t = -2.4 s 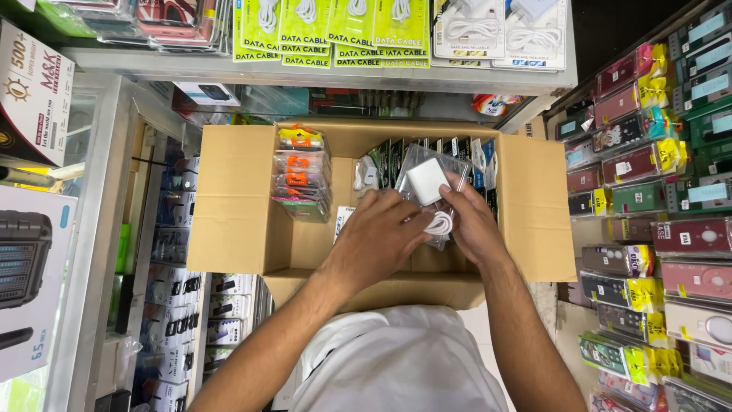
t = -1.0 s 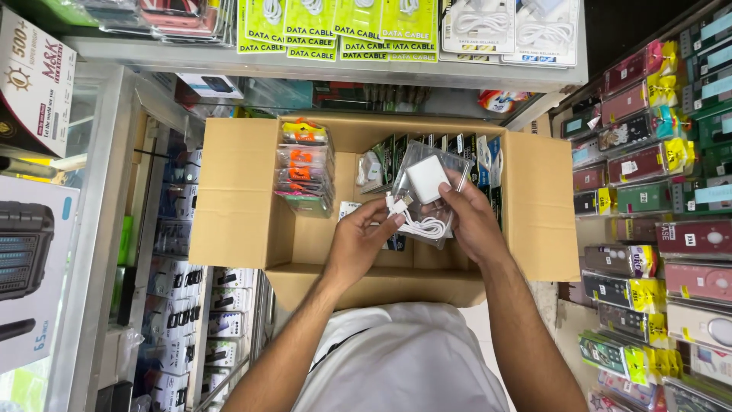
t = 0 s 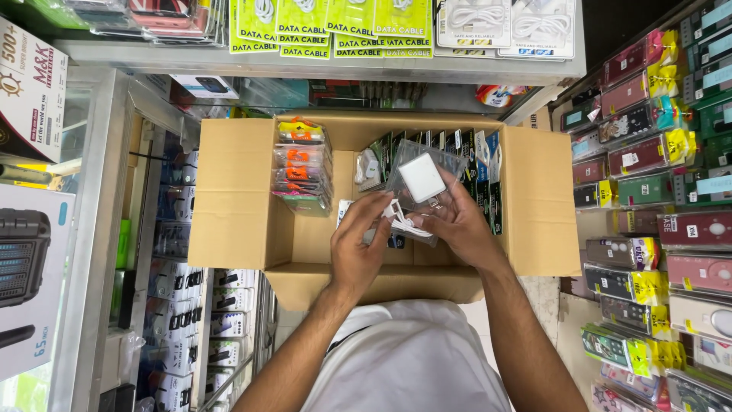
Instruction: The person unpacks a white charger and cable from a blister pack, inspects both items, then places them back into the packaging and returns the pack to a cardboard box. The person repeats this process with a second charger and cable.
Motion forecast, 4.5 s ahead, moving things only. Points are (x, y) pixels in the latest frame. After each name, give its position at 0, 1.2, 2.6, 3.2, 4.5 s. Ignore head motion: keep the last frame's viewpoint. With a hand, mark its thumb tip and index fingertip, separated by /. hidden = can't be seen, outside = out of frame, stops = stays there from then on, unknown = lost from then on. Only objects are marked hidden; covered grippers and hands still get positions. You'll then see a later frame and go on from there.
left hand: (388, 218)/(389, 194) (387, 213)/(391, 193) (389, 211)/(392, 210) (386, 208)/(394, 201) (393, 217)/(387, 195)
right hand: (416, 219)/(427, 166) (418, 221)/(429, 169) (428, 196)/(421, 174) stops

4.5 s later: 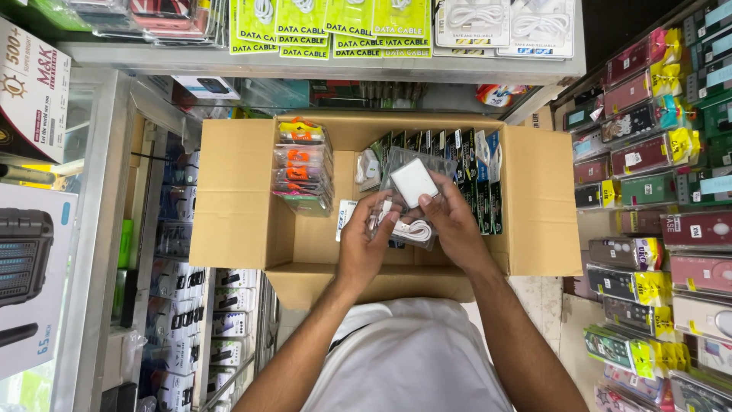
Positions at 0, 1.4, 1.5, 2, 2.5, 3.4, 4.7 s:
clear blister tray with white charger and cable: (413, 197) (411, 199) (414, 195) (419, 191) (423, 184) (424, 192) (452, 183)
blue and white fast charging backing card: (368, 224) (368, 224) (368, 224) (368, 224) (368, 224) (368, 224) (374, 206)
left hand: (393, 216)/(387, 194) (394, 219)/(394, 201) (396, 217)/(390, 190) (424, 243)/(413, 192) (409, 214)/(419, 179) (410, 207)/(411, 186) (362, 214)/(372, 191)
right hand: (423, 198)/(418, 175) (428, 194)/(419, 187) (430, 193)/(420, 186) (438, 192)/(429, 182) (451, 188)/(436, 189) (439, 182)/(427, 174) (470, 174)/(465, 165)

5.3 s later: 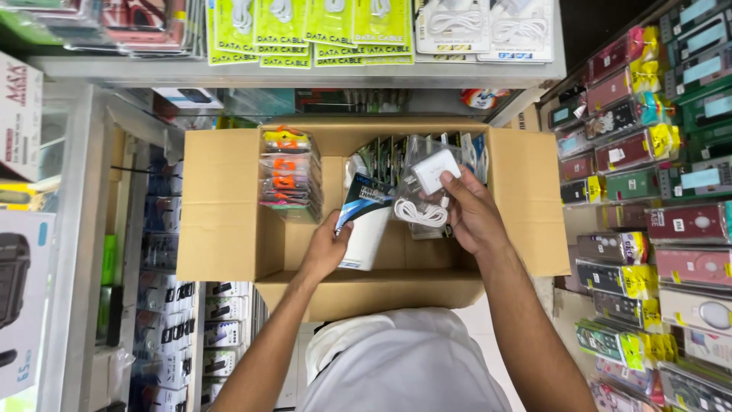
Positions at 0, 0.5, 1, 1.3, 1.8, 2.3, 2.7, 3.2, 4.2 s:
clear blister tray with white charger and cable: (428, 185) (414, 174) (415, 177) (415, 179) (421, 178) (423, 178) (422, 178) (424, 181) (414, 198)
blue and white fast charging backing card: (363, 222) (377, 268) (383, 278) (385, 279) (396, 278) (400, 278) (402, 279) (405, 278) (397, 268)
left hand: (351, 226)/(349, 224) (375, 245)/(380, 226) (382, 248)/(388, 234) (381, 248)/(388, 233) (387, 249)/(393, 236) (386, 249)/(392, 235) (386, 251)/(393, 238) (389, 253)/(396, 243) (384, 245)/(389, 228)
right hand: (447, 175)/(438, 164) (430, 164)/(425, 156) (430, 168)/(426, 160) (431, 172)/(425, 165) (439, 168)/(432, 159) (440, 170)/(432, 155) (436, 172)/(431, 161) (439, 169)/(429, 163) (431, 186)/(425, 180)

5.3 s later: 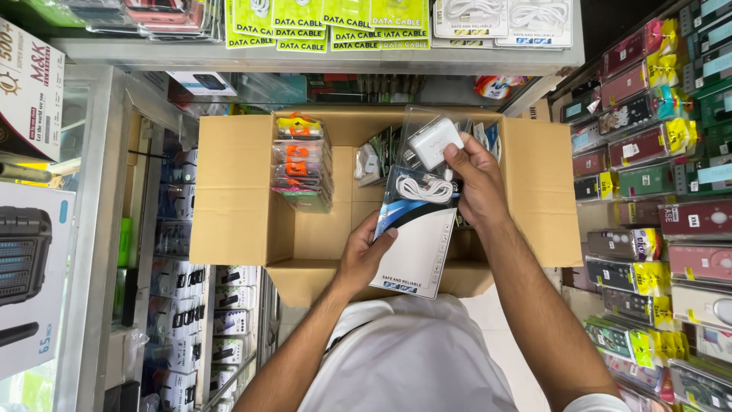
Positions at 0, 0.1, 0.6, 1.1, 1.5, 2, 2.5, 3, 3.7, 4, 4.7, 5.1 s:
clear blister tray with white charger and cable: (431, 157) (430, 158) (429, 169) (431, 172) (428, 180) (424, 189) (420, 193) (420, 195) (423, 196) (424, 204) (418, 190) (416, 196)
left hand: (395, 232)/(401, 219) (393, 233)/(400, 218) (390, 229)/(395, 214) (393, 233)/(394, 205) (389, 225)/(396, 204) (386, 222)/(396, 207) (397, 217)/(398, 201) (401, 218)/(399, 202) (402, 217)/(400, 200) (404, 224)/(401, 211) (399, 215)/(395, 197) (399, 227)/(393, 204)
right hand: (450, 147)/(441, 136) (448, 148)/(439, 136) (449, 161)/(439, 152) (450, 165)/(440, 159) (441, 174)/(437, 167) (437, 182)/(434, 171) (433, 187)/(431, 173) (440, 180)/(438, 170) (446, 184)/(448, 173) (445, 193)/(446, 186) (437, 185)/(436, 180) (436, 191)/(443, 189)

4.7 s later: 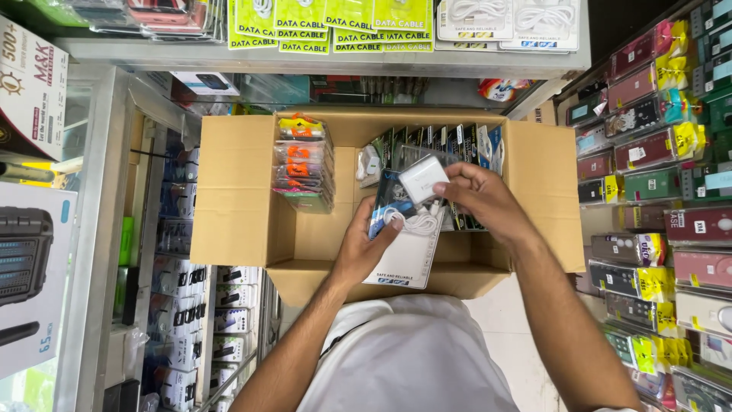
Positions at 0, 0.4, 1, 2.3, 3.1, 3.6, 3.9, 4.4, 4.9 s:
clear blister tray with white charger and cable: (419, 195) (416, 201) (415, 199) (418, 195) (416, 190) (417, 197) (416, 203) (412, 209) (412, 208)
left hand: (399, 220)/(395, 202) (399, 232)/(393, 208) (401, 230)/(395, 211) (404, 225)/(398, 209) (405, 223)/(403, 195) (408, 222)/(404, 192) (409, 229)/(400, 187) (409, 226)/(402, 187) (410, 225)/(398, 177)
right hand: (437, 190)/(436, 185) (436, 196)/(443, 193) (432, 190)/(433, 190) (439, 186)/(454, 142) (432, 181)/(429, 153) (432, 191)/(430, 160) (431, 195)/(430, 166) (427, 202)/(425, 172) (429, 194)/(422, 187)

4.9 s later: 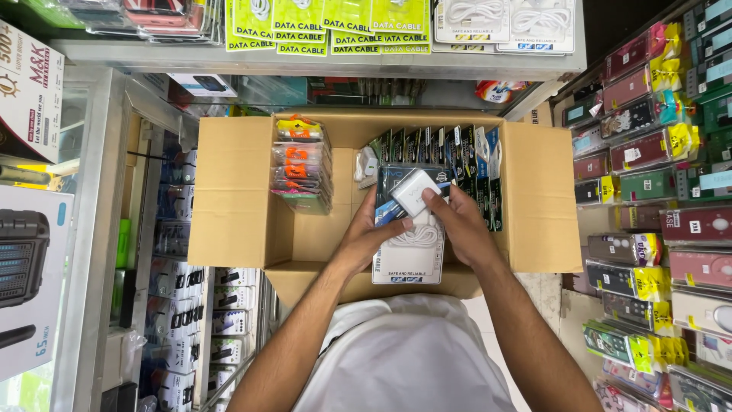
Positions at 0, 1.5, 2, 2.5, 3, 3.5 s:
blue and white fast charging backing card: (409, 225) (422, 198) (423, 196) (418, 188) (416, 195) (420, 215)
left hand: (410, 225)/(398, 178) (408, 228)/(398, 182) (408, 238)/(394, 184) (389, 227)/(385, 196) (376, 208)/(362, 196) (395, 207)/(392, 204)
right hand: (429, 194)/(421, 188) (438, 179)/(435, 166) (435, 184)/(435, 164) (471, 158)/(463, 158) (462, 196)/(461, 190) (447, 230)/(455, 230)

